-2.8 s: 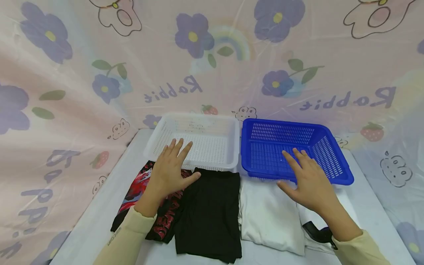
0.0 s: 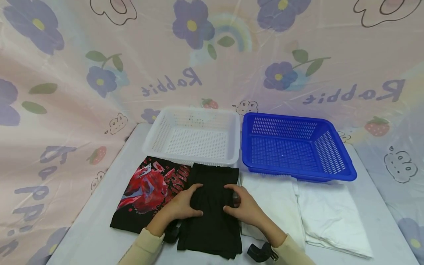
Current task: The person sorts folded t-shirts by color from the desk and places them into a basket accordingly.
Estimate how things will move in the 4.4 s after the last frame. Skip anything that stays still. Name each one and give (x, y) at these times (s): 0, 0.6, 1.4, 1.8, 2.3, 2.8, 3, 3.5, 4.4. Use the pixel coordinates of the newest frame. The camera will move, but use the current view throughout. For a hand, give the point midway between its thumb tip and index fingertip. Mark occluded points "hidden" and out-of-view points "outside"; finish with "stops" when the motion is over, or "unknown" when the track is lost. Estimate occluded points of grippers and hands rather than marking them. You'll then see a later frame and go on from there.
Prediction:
plain black folded t-shirt: (211, 209) (212, 210) (213, 212) (213, 197) (212, 161) (208, 120) (205, 123) (203, 135) (201, 143)
left hand: (205, 199) (206, 200) (204, 198) (201, 188) (198, 148) (197, 111) (196, 113) (194, 127) (191, 141)
right hand: (226, 199) (222, 205) (229, 203) (233, 193) (235, 151) (228, 113) (224, 115) (218, 128) (218, 142)

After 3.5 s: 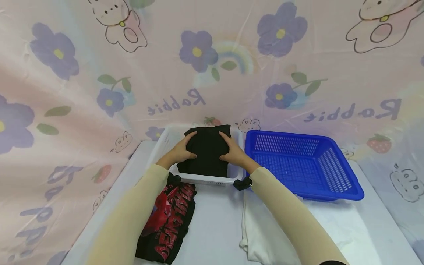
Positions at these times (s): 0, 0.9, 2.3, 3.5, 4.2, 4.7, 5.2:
black folded t-shirt with red print: (167, 217) (167, 217) (167, 217) (167, 217) (159, 218) stops
left hand: (198, 143) (194, 157) (157, 181) (140, 199) (142, 202) stops
right hand: (221, 144) (221, 158) (199, 190) (186, 213) (180, 217) (178, 216) (175, 214)

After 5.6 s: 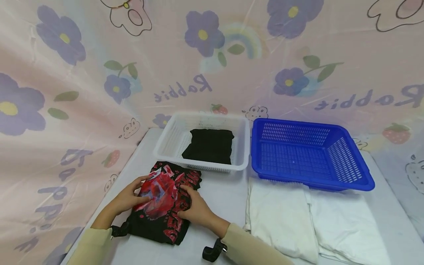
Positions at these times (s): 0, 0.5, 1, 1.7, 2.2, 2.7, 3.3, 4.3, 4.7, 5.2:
black folded t-shirt with red print: (164, 201) (165, 200) (164, 200) (163, 206) (162, 207) (163, 206) (166, 199) (187, 161) (194, 145) (202, 130)
left hand: (152, 188) (152, 188) (152, 189) (155, 191) (153, 190) (155, 188) (154, 181) (165, 156) (173, 142) (181, 126)
right hand: (180, 201) (183, 198) (179, 198) (177, 202) (177, 202) (178, 200) (182, 194) (205, 158) (214, 141) (223, 126)

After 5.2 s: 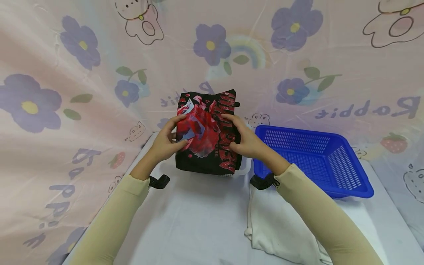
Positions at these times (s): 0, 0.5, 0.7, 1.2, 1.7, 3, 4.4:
black folded t-shirt with red print: (207, 132) (211, 125) (212, 128) (211, 135) (211, 140) stops
left hand: (188, 128) (195, 120) (196, 122) (197, 130) (197, 137) (197, 142) (231, 178)
right hand: (228, 129) (231, 122) (231, 125) (230, 134) (229, 141) (226, 147) (273, 175)

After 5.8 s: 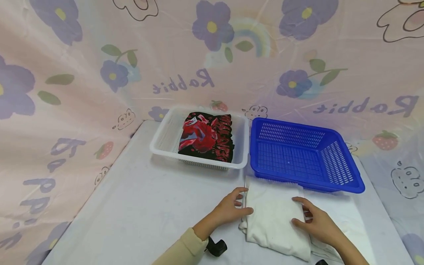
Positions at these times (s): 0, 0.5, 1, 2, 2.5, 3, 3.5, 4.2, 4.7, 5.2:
white folded t-shirt: (275, 217) (275, 216) (274, 217) (268, 220) (265, 221) (284, 204) (297, 173) (299, 154) (297, 153) (293, 159)
left hand: (253, 201) (258, 204) (260, 205) (256, 209) (252, 213) (264, 203) (277, 164) (283, 144) (285, 143) (283, 151)
right hand: (294, 211) (292, 210) (289, 210) (282, 216) (280, 219) (303, 204) (316, 170) (318, 147) (315, 147) (306, 154)

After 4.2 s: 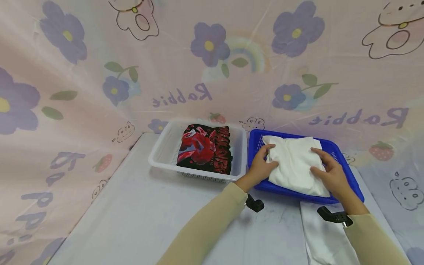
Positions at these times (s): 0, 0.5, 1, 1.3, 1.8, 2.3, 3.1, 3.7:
white folded t-shirt: (295, 164) (294, 163) (291, 169) stops
left hand: (280, 154) (282, 154) (280, 161) (280, 162) (276, 165) (277, 166) (295, 168) (310, 213)
right hand: (315, 157) (312, 157) (304, 164) (303, 166) (306, 170) (307, 171) (323, 178) (348, 216)

